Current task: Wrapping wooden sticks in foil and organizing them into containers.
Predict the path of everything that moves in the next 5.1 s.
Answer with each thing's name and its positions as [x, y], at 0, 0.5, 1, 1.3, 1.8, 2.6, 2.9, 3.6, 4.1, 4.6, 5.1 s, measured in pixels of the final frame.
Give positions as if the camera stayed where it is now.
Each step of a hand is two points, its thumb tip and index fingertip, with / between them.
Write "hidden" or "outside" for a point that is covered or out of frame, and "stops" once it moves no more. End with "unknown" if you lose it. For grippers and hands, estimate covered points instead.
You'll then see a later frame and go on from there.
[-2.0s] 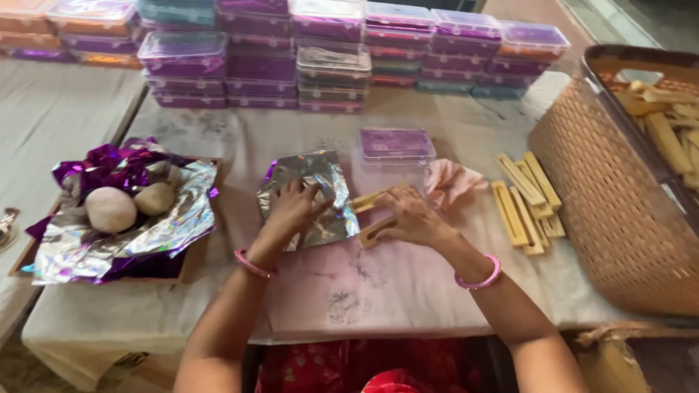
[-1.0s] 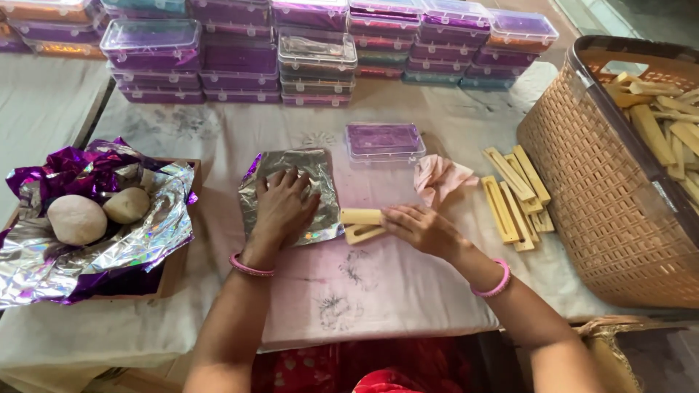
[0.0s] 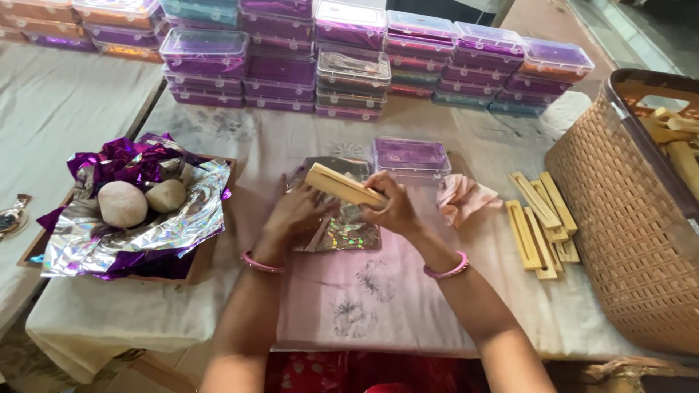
purple and silver foil sheet: [336, 207] [337, 195] [339, 194] [339, 194] [339, 194] [339, 194] [339, 194] [336, 191] [337, 187] stops
pair of grooved wooden sticks: [345, 187] [339, 215] [345, 218] [344, 213] [350, 208] [345, 205] [344, 205] [342, 215] [345, 208] [349, 202] hidden
left hand: [339, 213]/[326, 179] [333, 212]/[334, 190] [334, 231]/[341, 204] [334, 213]/[335, 205] [347, 215]/[337, 209] [343, 212]/[332, 202] [342, 213]/[332, 203] [338, 222]/[336, 207] [341, 224]/[337, 209] [329, 211]/[331, 202] [328, 206]/[327, 201]
right hand: [359, 205]/[368, 185] [352, 221]/[348, 206] [368, 204]/[372, 186] [366, 202]/[363, 194] [375, 195]/[377, 189] [359, 227]/[359, 220] [350, 245]/[350, 219] [351, 235]/[350, 225] [349, 230]/[344, 220] [354, 219]/[356, 196] [363, 199]/[366, 199]

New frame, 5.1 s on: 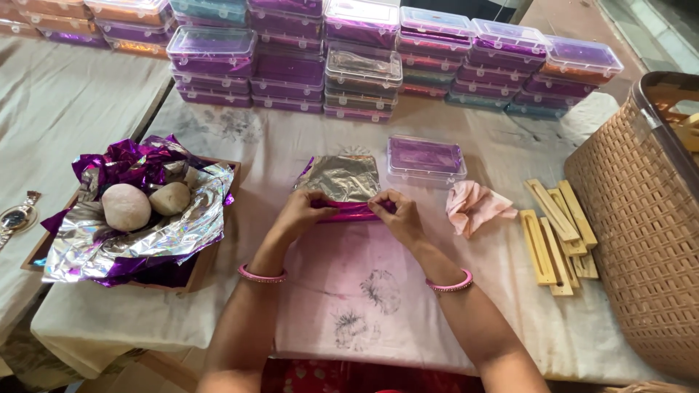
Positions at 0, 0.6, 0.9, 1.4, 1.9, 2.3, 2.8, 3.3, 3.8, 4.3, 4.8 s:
left hand: [334, 212]/[333, 207] [336, 209]/[335, 208] [334, 207]/[333, 206] [310, 180]/[298, 167] [327, 228]/[332, 208] [328, 224]/[332, 206] [327, 232]/[333, 208] [332, 222]/[330, 209] [305, 199]/[303, 183] [336, 227]/[336, 214] [332, 234]/[337, 214]
right hand: [370, 206]/[373, 206] [357, 223]/[349, 213] [354, 221]/[347, 203] [355, 221]/[349, 203] [355, 224]/[353, 203] [352, 229]/[352, 210] [352, 230]/[353, 209] [353, 225]/[353, 206] [353, 230]/[355, 211] stops

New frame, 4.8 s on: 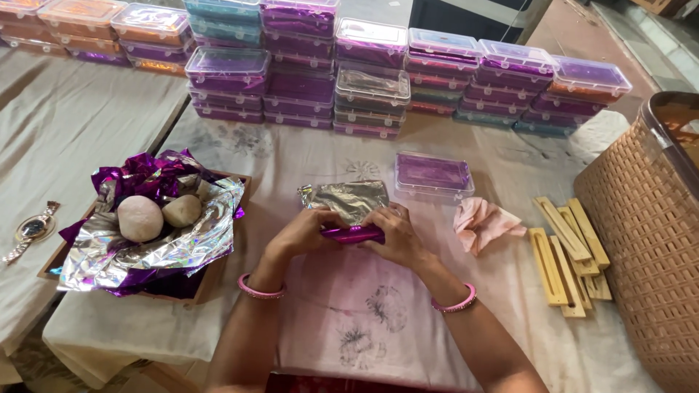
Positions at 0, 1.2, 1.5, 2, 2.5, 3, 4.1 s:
left hand: [340, 247]/[345, 227] [346, 234]/[346, 220] [344, 231]/[338, 228] [340, 229]/[337, 225] [338, 224]/[334, 214] [344, 222]/[337, 210] [346, 231]/[338, 224]
right hand: [361, 246]/[366, 225] [370, 233]/[378, 228] [378, 221]/[386, 211] [377, 222]/[383, 213] [364, 235]/[366, 226] [366, 241]/[366, 222] [372, 225]/[367, 215]

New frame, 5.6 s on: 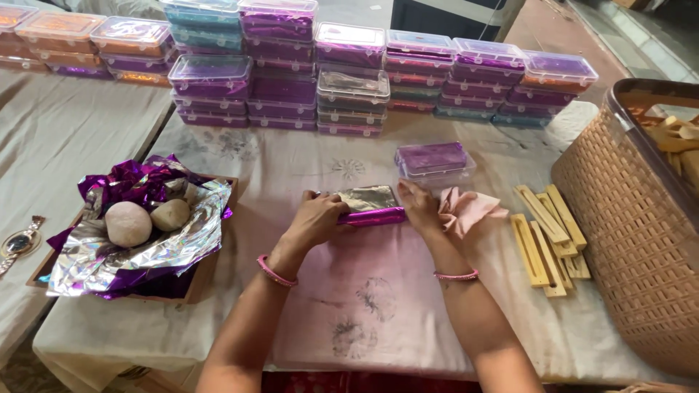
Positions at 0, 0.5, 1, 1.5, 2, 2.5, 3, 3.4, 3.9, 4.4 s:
purple and silver foil sheet: [364, 209] [383, 207] [377, 207] [377, 208] [379, 210] [379, 211] [377, 210] [380, 207] stops
left hand: [353, 228]/[345, 215] [370, 225]/[364, 214] [371, 225]/[369, 210] [373, 219]/[368, 203] [370, 216]/[365, 200] [367, 215]/[361, 204] [366, 216]/[362, 199] [364, 210]/[363, 199] [364, 213]/[365, 190] [360, 206]/[367, 189]
right hand: [401, 184]/[403, 179] [399, 196]/[400, 189] [395, 194]/[400, 183] [386, 223]/[391, 208] [389, 225]/[389, 204] [391, 222]/[391, 203] [392, 223]/[397, 203] [394, 216]/[397, 199] [394, 213]/[402, 205] [391, 216]/[389, 199]

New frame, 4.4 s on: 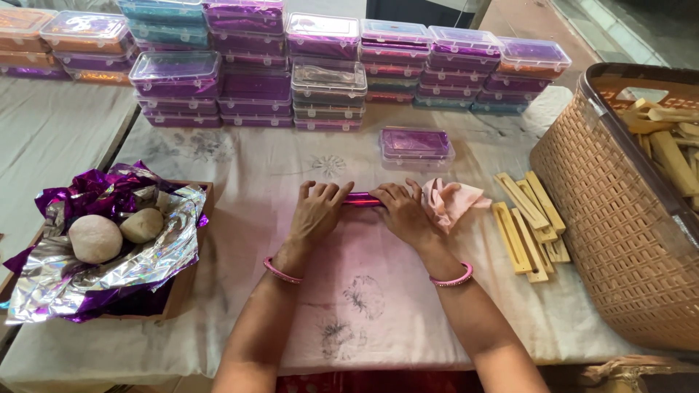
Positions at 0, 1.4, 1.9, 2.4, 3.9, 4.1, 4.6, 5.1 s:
purple and silver foil sheet: [362, 199] [360, 210] [361, 209] [363, 207] [370, 200] [405, 196] [449, 196] [447, 195]
left hand: [344, 203]/[350, 184] [343, 211]/[343, 200] [349, 212]/[346, 203] [349, 211]/[348, 203] [341, 205]/[340, 203] [346, 204]/[331, 206] [395, 182]/[384, 178] [390, 154]/[390, 148]
right hand: [376, 211]/[373, 194] [375, 217]/[374, 202] [374, 213]/[372, 204] [374, 211]/[376, 207] [381, 208]/[369, 192] [415, 201]/[403, 190] [458, 201]/[450, 188] [456, 206]/[447, 189]

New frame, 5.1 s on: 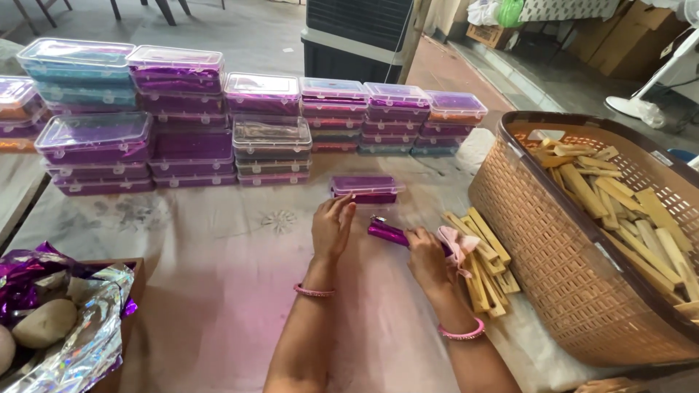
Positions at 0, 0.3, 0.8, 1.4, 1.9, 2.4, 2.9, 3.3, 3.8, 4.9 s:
purple and silver foil sheet: [405, 238] [408, 226] [388, 205] [375, 196] [377, 199] [378, 199] [371, 201] [366, 204] hidden hidden
clear plastic box with purple contents: [365, 193] [358, 196] [355, 195] [368, 189] [368, 190] [372, 192] [373, 190] [367, 193] [358, 176] [344, 167]
left hand: [350, 203]/[349, 196] [345, 207]/[336, 182] [345, 203]/[335, 176] [341, 195]/[324, 176] [344, 208]/[344, 192] [347, 208]/[342, 194] [347, 206]/[343, 198] [339, 204]/[327, 195] [350, 223]/[334, 195] [353, 230]/[338, 208]
right hand: [415, 249]/[405, 232] [414, 238]/[411, 222] [395, 215]/[383, 198] [380, 200]/[369, 190] [380, 202]/[369, 191] [381, 202]/[369, 191] [385, 210]/[385, 200] [372, 217]/[380, 197] [370, 194]/[367, 182] [459, 281]/[477, 254]

